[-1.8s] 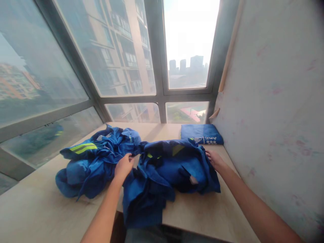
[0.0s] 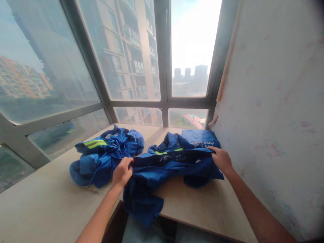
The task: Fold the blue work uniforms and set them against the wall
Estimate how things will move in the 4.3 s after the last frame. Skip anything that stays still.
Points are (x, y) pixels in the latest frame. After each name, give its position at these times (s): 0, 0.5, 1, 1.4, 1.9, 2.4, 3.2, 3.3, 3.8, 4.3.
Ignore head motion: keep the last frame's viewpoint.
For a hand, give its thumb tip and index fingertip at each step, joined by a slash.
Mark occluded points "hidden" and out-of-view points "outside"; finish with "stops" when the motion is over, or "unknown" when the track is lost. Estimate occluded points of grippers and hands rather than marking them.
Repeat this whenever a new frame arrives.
blue work jacket with reflective stripes: (170, 165) (165, 169) (167, 172) (168, 177) (169, 177) (165, 173) (165, 175) (166, 175) (166, 178) (167, 182)
left hand: (131, 166)/(135, 162) (129, 154)/(133, 150) (166, 164)/(167, 160) (167, 167)/(169, 165) (168, 166)/(170, 165) (163, 165)/(164, 163) (158, 165)/(159, 157) (158, 165)/(160, 160) (159, 170)/(161, 171) (161, 174)/(166, 176)
right hand: (212, 153)/(206, 148) (202, 145)/(197, 142) (171, 163)/(171, 163) (171, 168)/(171, 169) (171, 167)/(171, 171) (184, 178)/(183, 180) (163, 160)/(164, 161) (166, 161)/(166, 162) (165, 165)/(166, 166) (168, 165)/(169, 171)

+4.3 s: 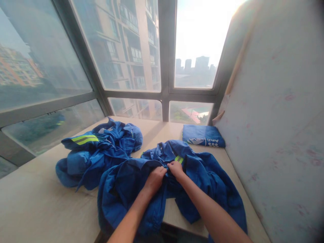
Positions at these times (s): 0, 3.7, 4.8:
blue work jacket with reflective stripes: (167, 182) (99, 151) (99, 151)
left hand: (161, 174)/(166, 176) (124, 159)/(124, 149) (164, 169)/(165, 161)
right hand: (168, 164)/(169, 170) (203, 195)/(196, 190) (202, 136)/(204, 133)

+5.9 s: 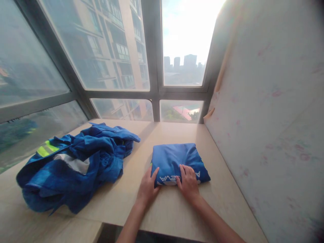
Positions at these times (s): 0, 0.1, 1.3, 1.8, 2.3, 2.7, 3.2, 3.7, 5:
blue work jacket with white logo: (179, 163) (180, 167) (177, 171) (175, 151) (177, 197) (178, 198) (179, 188) (181, 187) (170, 184)
left hand: (157, 184)/(158, 168) (155, 187)/(157, 172) (154, 180)/(153, 175) (141, 130)/(137, 121) unknown
right hand: (178, 176)/(179, 166) (177, 191)/(177, 175) (201, 163)/(200, 167) (204, 119)/(199, 116) (197, 176)/(194, 166) (186, 241)/(177, 226) (188, 153)/(187, 155) (199, 164)/(189, 152) (194, 160)/(191, 169)

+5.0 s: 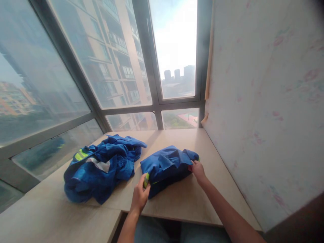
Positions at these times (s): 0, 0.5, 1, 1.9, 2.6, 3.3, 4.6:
blue work jacket with white logo: (168, 169) (163, 133) (175, 172) (177, 168) (175, 167) (175, 168) (180, 182)
left hand: (149, 181)/(149, 173) (114, 106)/(108, 102) (159, 171)/(158, 164) (139, 185)/(132, 179) (174, 196)/(175, 195) (176, 198)/(178, 200) (178, 169)/(178, 165)
right hand: (189, 155)/(188, 163) (184, 81)/(184, 91) (177, 160)/(175, 157) (221, 167)/(224, 163) (183, 198)/(180, 196) (195, 196)/(196, 200) (183, 161)/(183, 158)

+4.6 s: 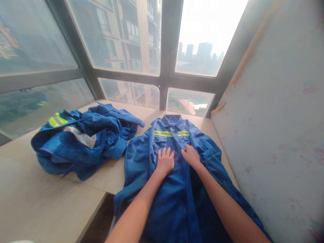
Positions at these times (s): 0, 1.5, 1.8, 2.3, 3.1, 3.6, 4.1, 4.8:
blue work jacket with white logo: (175, 172) (169, 171) (169, 169) (169, 168) (169, 171) (168, 175) (167, 170) (163, 160)
left hand: (176, 159)/(176, 153) (164, 139)/(163, 138) (168, 137)/(171, 133) (164, 131)/(163, 133) (163, 142)/(169, 140) (161, 149)/(162, 152) (110, 132)/(111, 132) (168, 181)/(155, 158)
right hand: (182, 151)/(183, 147) (178, 135)/(178, 137) (170, 138)/(169, 136) (169, 138)/(169, 140) (176, 159)/(175, 162) (174, 199)/(176, 202) (216, 185)/(213, 186) (161, 172)/(155, 169)

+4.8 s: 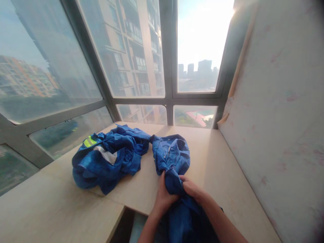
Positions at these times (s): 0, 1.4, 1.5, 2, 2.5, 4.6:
blue work jacket with white logo: (175, 172) (113, 148) (114, 151) stops
left hand: (181, 193)/(167, 170) (118, 138)/(110, 137) (121, 147)/(115, 142) (159, 165)/(156, 157) (158, 165)/(156, 158) (158, 177)/(157, 170)
right hand: (174, 183)/(168, 181) (213, 194)/(206, 186) (212, 195)/(204, 188) (213, 169)/(214, 163) (214, 167)/(215, 163) unknown

